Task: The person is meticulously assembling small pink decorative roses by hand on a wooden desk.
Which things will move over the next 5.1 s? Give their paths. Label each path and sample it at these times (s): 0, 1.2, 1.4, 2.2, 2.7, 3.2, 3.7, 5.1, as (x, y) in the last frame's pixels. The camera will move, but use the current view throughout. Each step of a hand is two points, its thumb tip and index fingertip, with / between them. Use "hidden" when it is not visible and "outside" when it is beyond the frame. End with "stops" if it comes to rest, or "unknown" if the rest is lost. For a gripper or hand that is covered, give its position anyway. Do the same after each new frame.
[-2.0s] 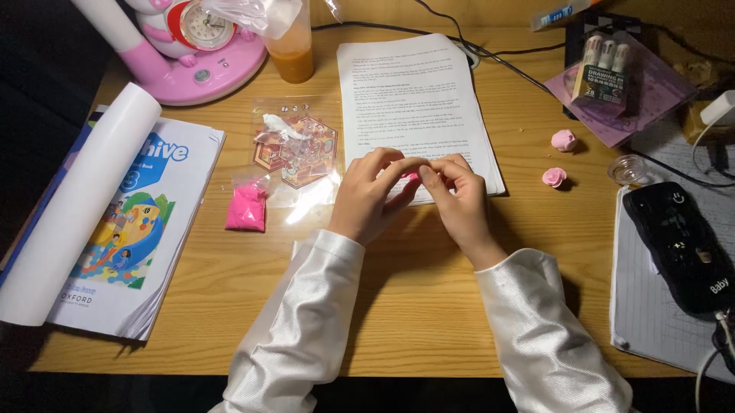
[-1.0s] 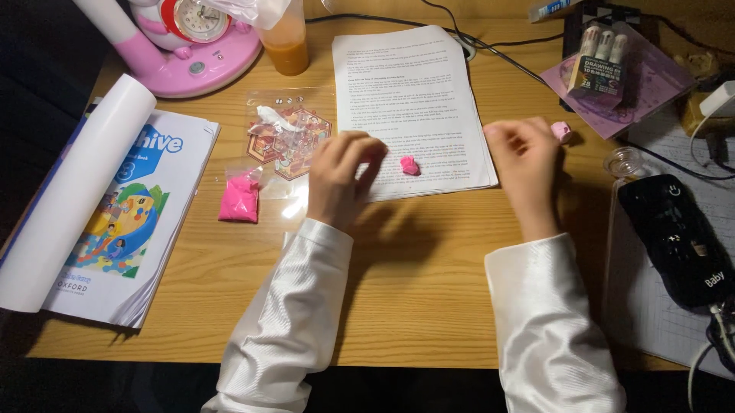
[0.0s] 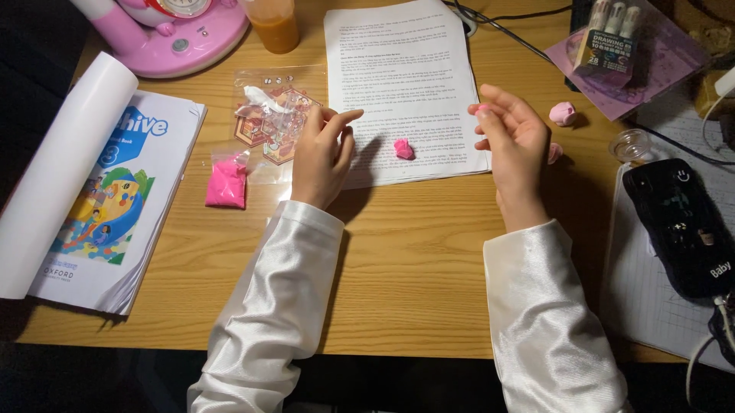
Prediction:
small lump of hot pink clay: hidden hidden hidden (353, 132) hidden hidden hidden (355, 160)
tiny pink clay petal: (483, 109) (420, 131) (411, 135) hidden hidden hidden hidden hidden
left hand: (348, 130)/(357, 114) (359, 140)/(371, 124) (355, 146)/(372, 121) (372, 132)/(359, 148) (358, 122)/(363, 99) (365, 152)/(364, 106) (360, 156)/(379, 126) (369, 158)/(372, 138)
right hand: (482, 111)/(485, 89) (424, 138)/(415, 115) (408, 137)/(409, 126) (396, 148)/(413, 153) (400, 136)/(411, 151) (438, 132)/(425, 147) (407, 151)/(420, 148) (414, 151)/(414, 147)

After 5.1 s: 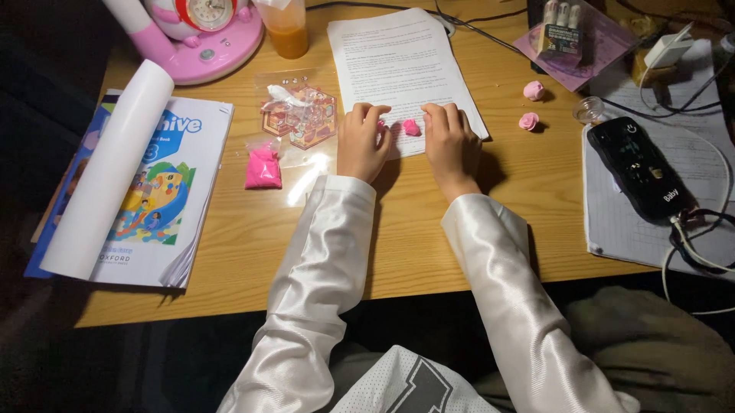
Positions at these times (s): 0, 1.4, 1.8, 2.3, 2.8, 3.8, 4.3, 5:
small lump of hot pink clay: (380, 125) (377, 104) stops
left hand: (385, 130)/(388, 112) (396, 116)/(396, 100) (406, 131)/(408, 105) (410, 120)/(413, 111) (412, 120)/(410, 108) (415, 122)/(416, 105) (415, 123)/(413, 109) (418, 127)/(414, 115)
right hand: (427, 114)/(427, 111) (418, 99)/(412, 110) (417, 103)/(412, 126) (422, 110)/(410, 130) (418, 122)/(411, 116) (419, 117)/(414, 116) (419, 116)/(415, 115) (422, 109)/(419, 110)

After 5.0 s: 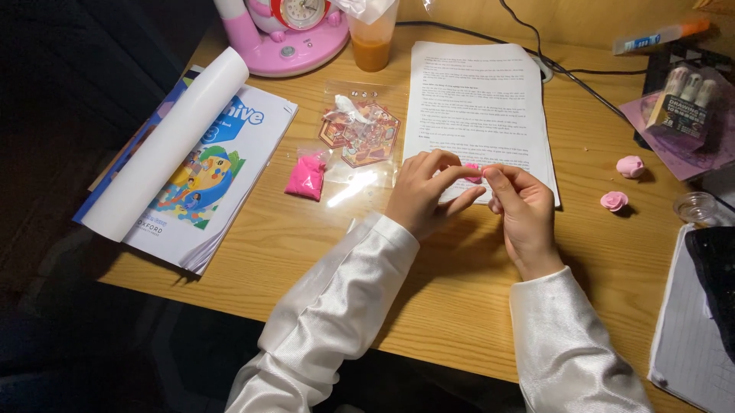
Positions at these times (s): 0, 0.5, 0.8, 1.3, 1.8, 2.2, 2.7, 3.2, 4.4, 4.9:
left hand: (478, 186)/(477, 172) (482, 183)/(484, 176) (476, 175)/(482, 172) (479, 180)/(483, 178) (483, 186)/(488, 175) (480, 181)/(485, 177) (477, 184)/(475, 187) (482, 183)/(482, 182) (471, 191)/(470, 191) (476, 183)/(481, 179)
right hand: (489, 168)/(485, 166) (487, 172)/(482, 166) (488, 173)/(479, 164) (482, 173)/(480, 161) (489, 177)/(486, 169) (485, 178)/(478, 165) (486, 176)/(483, 167) (487, 174)/(484, 171) (475, 179)/(479, 172) (483, 172)/(482, 168)

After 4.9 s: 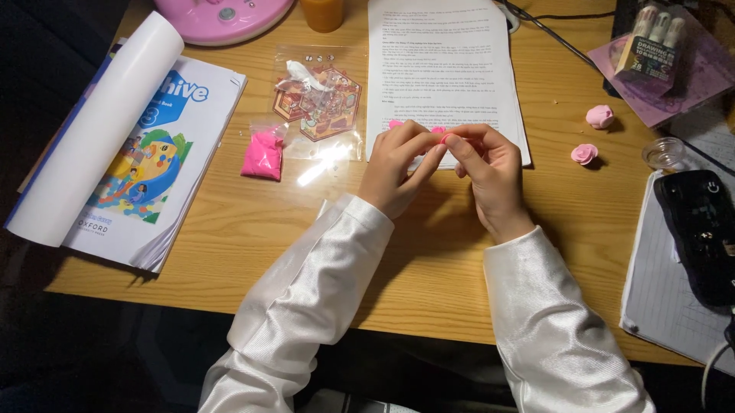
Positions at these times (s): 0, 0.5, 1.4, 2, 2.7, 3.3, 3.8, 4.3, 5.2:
tiny pink clay petal: (443, 139) (439, 144) (446, 136) (450, 131) hidden hidden hidden hidden (476, 124)
left hand: (441, 148)/(447, 143) (438, 147)/(440, 154) (441, 154)/(444, 152) (441, 151)/(453, 138) (429, 152)/(432, 130) (446, 148)/(434, 118) (444, 146)/(431, 121) (445, 147)/(431, 124) (444, 138)/(437, 117)
right hand: (447, 136)/(447, 131) (444, 142)/(445, 133) (438, 141)/(439, 133) (454, 130)/(452, 121) (470, 121)/(469, 120) (474, 117)/(468, 119) (469, 119)/(467, 118) (460, 124)/(460, 119) (474, 118)/(448, 131)

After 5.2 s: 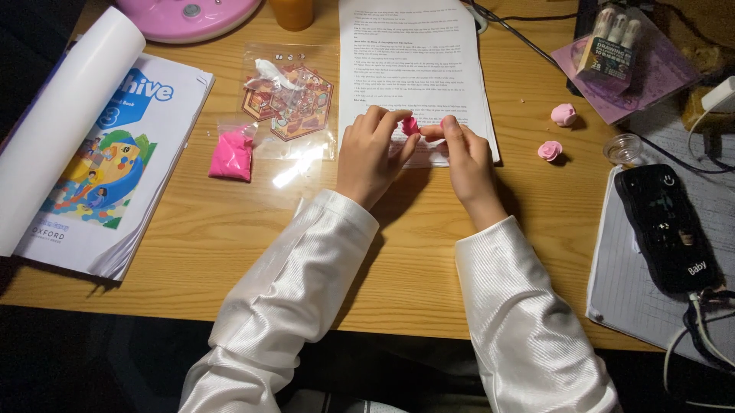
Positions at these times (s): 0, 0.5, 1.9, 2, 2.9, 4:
hot pink clay rose: (410, 126) (409, 119) (417, 114) (414, 113) (425, 123) (430, 122)
left hand: (416, 136)/(409, 115) (414, 130)/(406, 105) (413, 128)/(412, 109) (414, 127)/(413, 112) (431, 140)/(425, 131) (423, 132)/(431, 136)
right hand: (444, 116)/(420, 129) (455, 113)/(427, 110) (458, 118)/(428, 111) (456, 119)/(432, 111) (438, 123)/(432, 116) (432, 126)/(431, 122)

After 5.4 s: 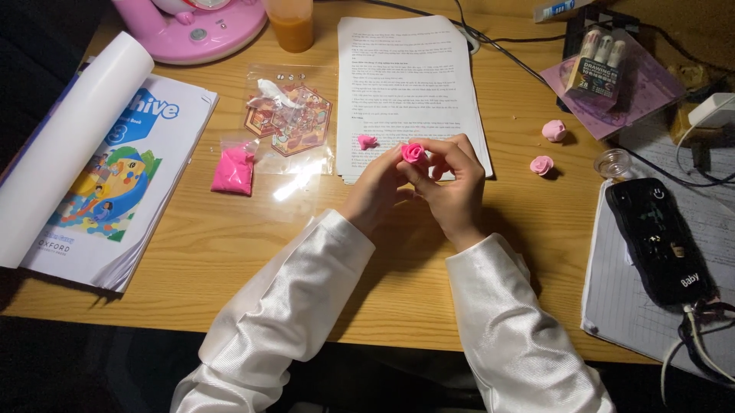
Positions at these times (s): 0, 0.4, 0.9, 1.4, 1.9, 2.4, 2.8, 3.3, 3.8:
small lump of hot pink clay: (367, 142) (367, 142) (366, 141) (366, 139) (392, 155) (391, 152) (399, 151) hidden hidden
left hand: (401, 144)/(422, 154) (400, 146)/(430, 156) (378, 128)/(373, 119) (370, 140)/(360, 141) (394, 139)/(393, 163) (401, 151)/(394, 162) (401, 158)/(405, 147) (408, 172)/(418, 149) (405, 156)/(406, 151)
right hand: (398, 163)/(415, 141) (397, 170)/(412, 151) (406, 161)/(421, 149) (413, 172)/(417, 155) (401, 170)/(407, 150) (405, 166)/(400, 169) (409, 158)/(409, 162) (419, 158)/(416, 171) (411, 153)/(412, 164)

